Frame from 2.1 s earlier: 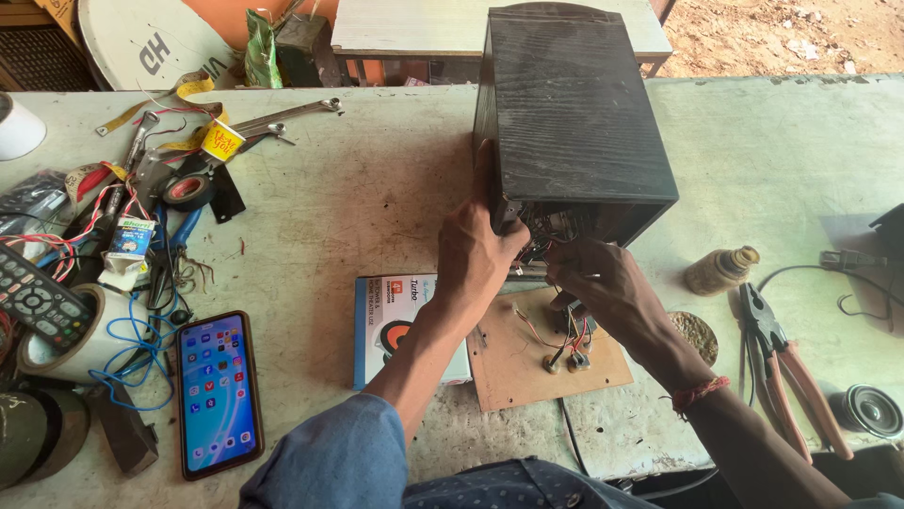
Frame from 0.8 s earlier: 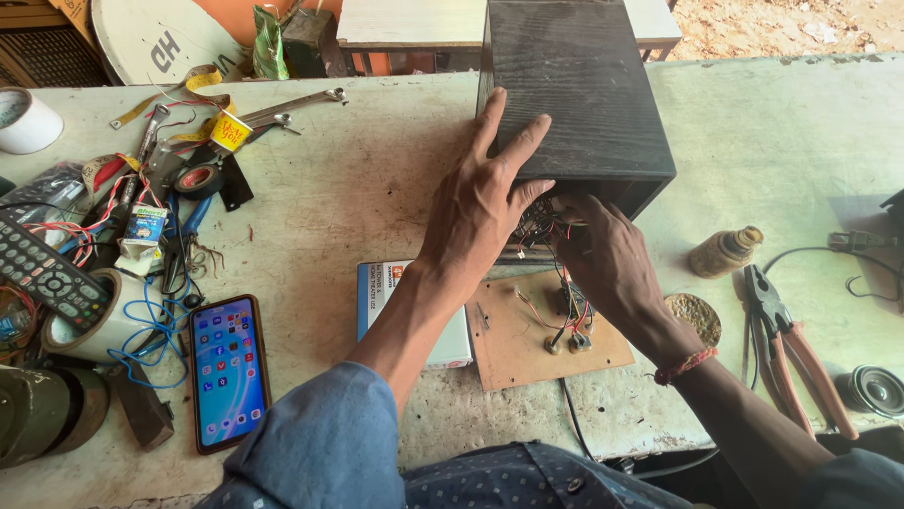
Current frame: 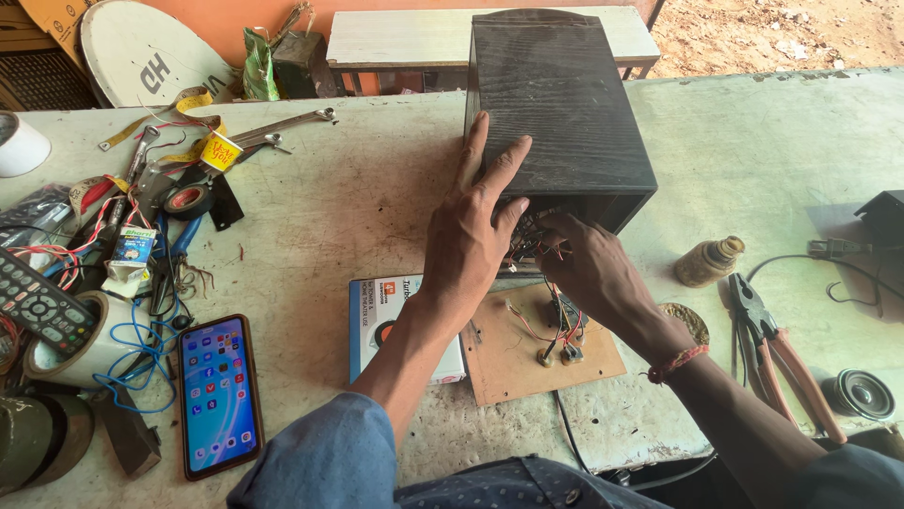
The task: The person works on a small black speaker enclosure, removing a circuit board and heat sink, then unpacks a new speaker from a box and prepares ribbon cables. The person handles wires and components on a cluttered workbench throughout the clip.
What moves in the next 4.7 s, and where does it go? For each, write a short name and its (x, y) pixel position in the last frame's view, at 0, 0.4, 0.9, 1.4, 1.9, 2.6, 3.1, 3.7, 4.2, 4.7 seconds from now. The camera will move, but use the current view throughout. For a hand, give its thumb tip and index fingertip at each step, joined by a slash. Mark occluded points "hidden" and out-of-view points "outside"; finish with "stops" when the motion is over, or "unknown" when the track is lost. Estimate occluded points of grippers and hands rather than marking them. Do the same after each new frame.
Oswal speaker box: (390, 322) (390, 322) (390, 322) (390, 322) (390, 322) (390, 322) (381, 310) (346, 277) stops
brown back panel with components: (541, 344) (541, 344) (541, 344) (541, 344) (541, 344) (528, 323) (542, 334) (490, 335) stops
bundle of colored wires with connectors: (545, 243) (519, 248) (509, 264) (509, 264) (509, 264) (509, 264) (509, 264) (534, 259) (486, 252) (486, 252)
left hand: (528, 203)/(528, 139) (517, 190)/(526, 129) (515, 196)/(521, 131) (516, 192)/(520, 131) (516, 190)/(520, 128) (508, 156)/(514, 89) (460, 355)/(436, 283) (508, 170)/(528, 88) (505, 180)/(522, 102) (499, 170)/(522, 95)
right hand: (545, 259)/(543, 219) (525, 299)/(513, 253) (519, 267)/(524, 207) (533, 242)/(526, 210) (524, 281)/(516, 239) (549, 303)/(558, 284) (573, 298)/(581, 267) (537, 250)/(542, 206) (501, 181)/(503, 158) (510, 215)/(518, 179)

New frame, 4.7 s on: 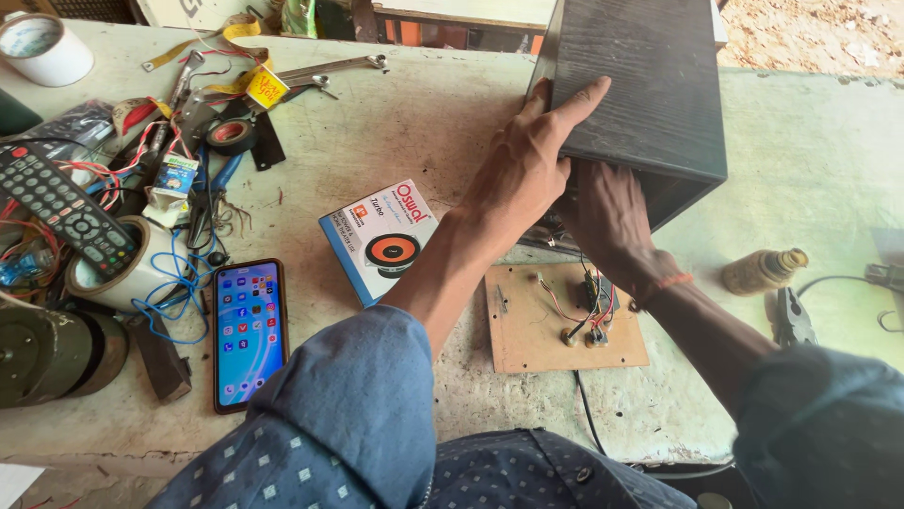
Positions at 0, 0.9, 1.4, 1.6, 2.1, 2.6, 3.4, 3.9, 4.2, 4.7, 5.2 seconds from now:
circuit board with metal heat sink: hidden (514, 321) (505, 302) (502, 289) (556, 309) (543, 321) (519, 313) stops
bundle of colored wires with connectors: (588, 271) (588, 271) (588, 271) (589, 244) (605, 232) (653, 225) (605, 225) (613, 222) (623, 224) (633, 228) (630, 238)
left hand: (563, 154)/(606, 74) (528, 335)/(506, 295) (520, 331)/(497, 285) (506, 313)/(486, 283) (530, 314)/(540, 304) (528, 339)/(539, 295) (557, 241)/(559, 232) (572, 226)/(564, 223) (584, 227)/(584, 222) (586, 229)/(584, 222) (583, 243)/(572, 220)
right hand: (561, 203)/(575, 166) (530, 340)/(512, 284) (521, 330)/(525, 262) (610, 273)/(626, 242) (579, 220)/(552, 232) (588, 268)/(565, 266) (588, 256)/(580, 243) (596, 236)/(611, 224) (609, 238)/(620, 237) (608, 249)/(618, 242) (604, 257)/(605, 250)

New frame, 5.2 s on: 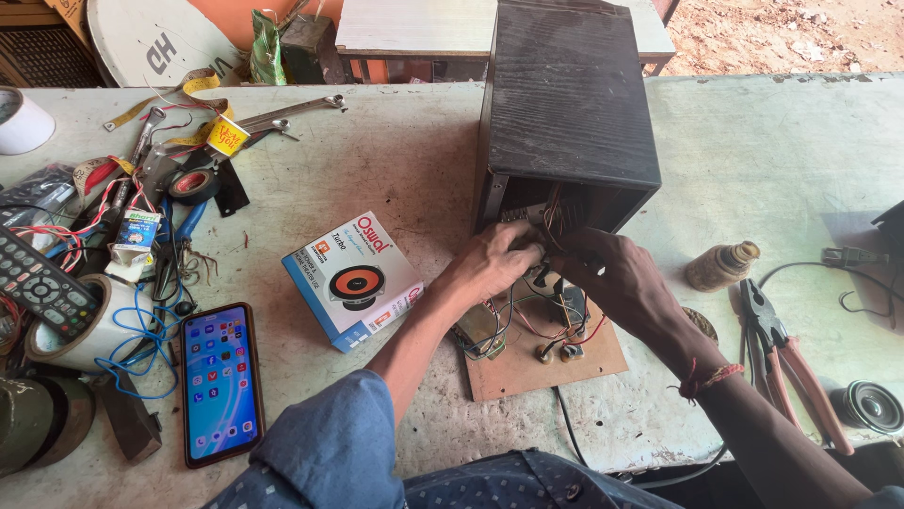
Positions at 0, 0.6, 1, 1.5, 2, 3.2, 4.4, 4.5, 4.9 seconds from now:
bundle of colored wires with connectors: (548, 243) (549, 250) (550, 251) (536, 251) (557, 249) (561, 249) (567, 230) (568, 231) (575, 244)
left hand: (539, 251)/(530, 230) (548, 260)/(533, 235) (539, 249)/(541, 250) (520, 247)/(536, 242) (550, 248)/(551, 250) (546, 271)/(549, 246) (555, 208)/(546, 231) (558, 209)/(547, 221) (576, 247)/(554, 240)
right hand: (557, 263)/(561, 256) (558, 266)/(555, 262) (563, 252)/(563, 264) (561, 279)/(557, 245) (594, 250)/(585, 251) (599, 251)/(602, 242) (603, 249)/(613, 220) (579, 256)/(591, 239) (597, 230)/(600, 248)

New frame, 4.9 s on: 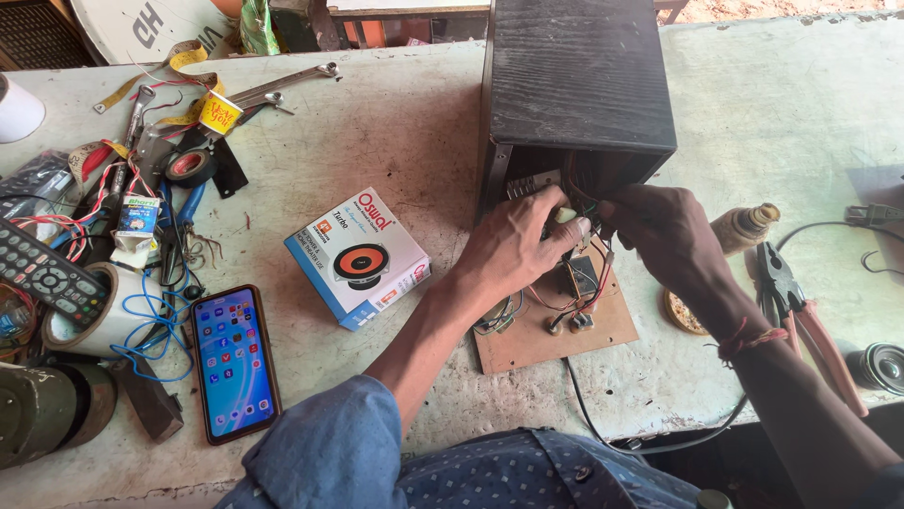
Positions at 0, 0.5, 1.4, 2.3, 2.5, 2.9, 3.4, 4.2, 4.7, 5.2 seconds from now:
bundle of colored wires with connectors: (582, 221) (562, 225) (557, 224) (564, 222) (560, 220) (559, 227) (560, 202) (563, 205) (559, 196) (558, 197)
left hand: (583, 224)/(559, 216) (536, 261)/(532, 245) (581, 366)/(578, 283) (537, 249)/(532, 247) (531, 211)/(530, 202) (549, 217)/(541, 212) (552, 161)/(547, 165) (527, 166)/(542, 176) (521, 199)/(537, 189) (537, 174)/(549, 162)
right hand: (604, 205)/(608, 223) (586, 259)/(587, 263) (595, 247)/(600, 242) (594, 239)/(582, 240) (595, 251)/(583, 249) (567, 256)/(567, 268) (587, 195)/(575, 204) (637, 254)/(633, 260) (634, 260)/(599, 200) (574, 250)/(576, 247)

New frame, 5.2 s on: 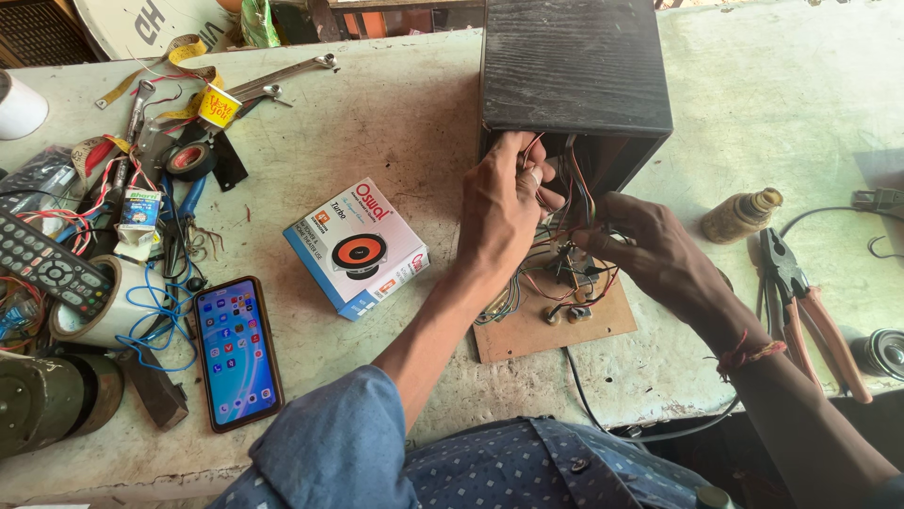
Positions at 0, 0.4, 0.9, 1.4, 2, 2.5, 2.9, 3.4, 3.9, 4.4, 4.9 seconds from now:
bundle of colored wires with connectors: (557, 187) (564, 188) (556, 197) (541, 209) (543, 204) (548, 204) (529, 203) (529, 207) (527, 201) (514, 174) (503, 164)
left hand: (534, 164)/(546, 152) (517, 179)/(538, 157) (552, 180)/(539, 194) (538, 200)/(536, 188) (536, 187)/(546, 189) (565, 219)/(553, 221) (534, 207)/(528, 219) (535, 225)/(535, 217) (530, 216)/(537, 218) (505, 193)/(506, 198) (495, 171)/(500, 196)
right hand: (573, 241)/(575, 237) (589, 244)/(594, 222) (586, 280)/(591, 271) (598, 306)/(596, 284) (600, 241)/(592, 230) (545, 282)/(546, 279) (551, 322)/(547, 316) (554, 326)/(533, 322) (572, 210)/(557, 213) (525, 212)/(520, 218) (524, 223)/(514, 212)

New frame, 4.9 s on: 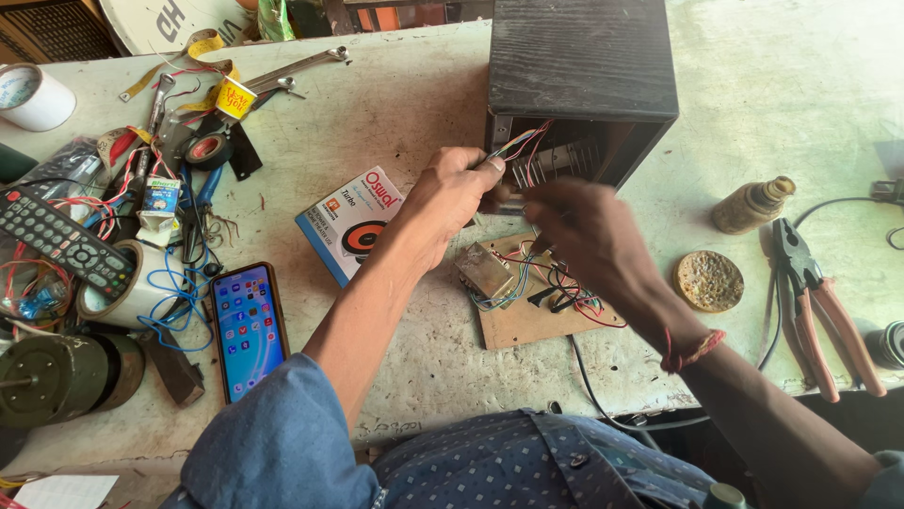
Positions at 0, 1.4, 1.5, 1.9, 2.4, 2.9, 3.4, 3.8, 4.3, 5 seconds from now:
bundle of colored wires with connectors: (511, 153) (536, 186) (531, 187) (525, 176) (535, 189) (535, 191) (536, 192) (534, 193) (507, 180) (495, 180)
left hand: (503, 160)/(508, 186) (535, 211)/(530, 220) (529, 206)/(526, 214) (517, 191)/(517, 203) (527, 219)/(524, 223) (528, 223)/(522, 229) (527, 233)/(521, 234) (525, 229)/(521, 229) (486, 210)/(488, 204) (473, 207)/(478, 200)
right hand: (532, 213)/(522, 202) (594, 219)/(597, 217) (596, 228)/(596, 227) (594, 219)/(596, 220) (597, 222)/(603, 217) (594, 221)/(602, 217) (595, 237)/(607, 218) (594, 241)/(604, 225) (573, 260)/(569, 230) (490, 273)/(507, 250)

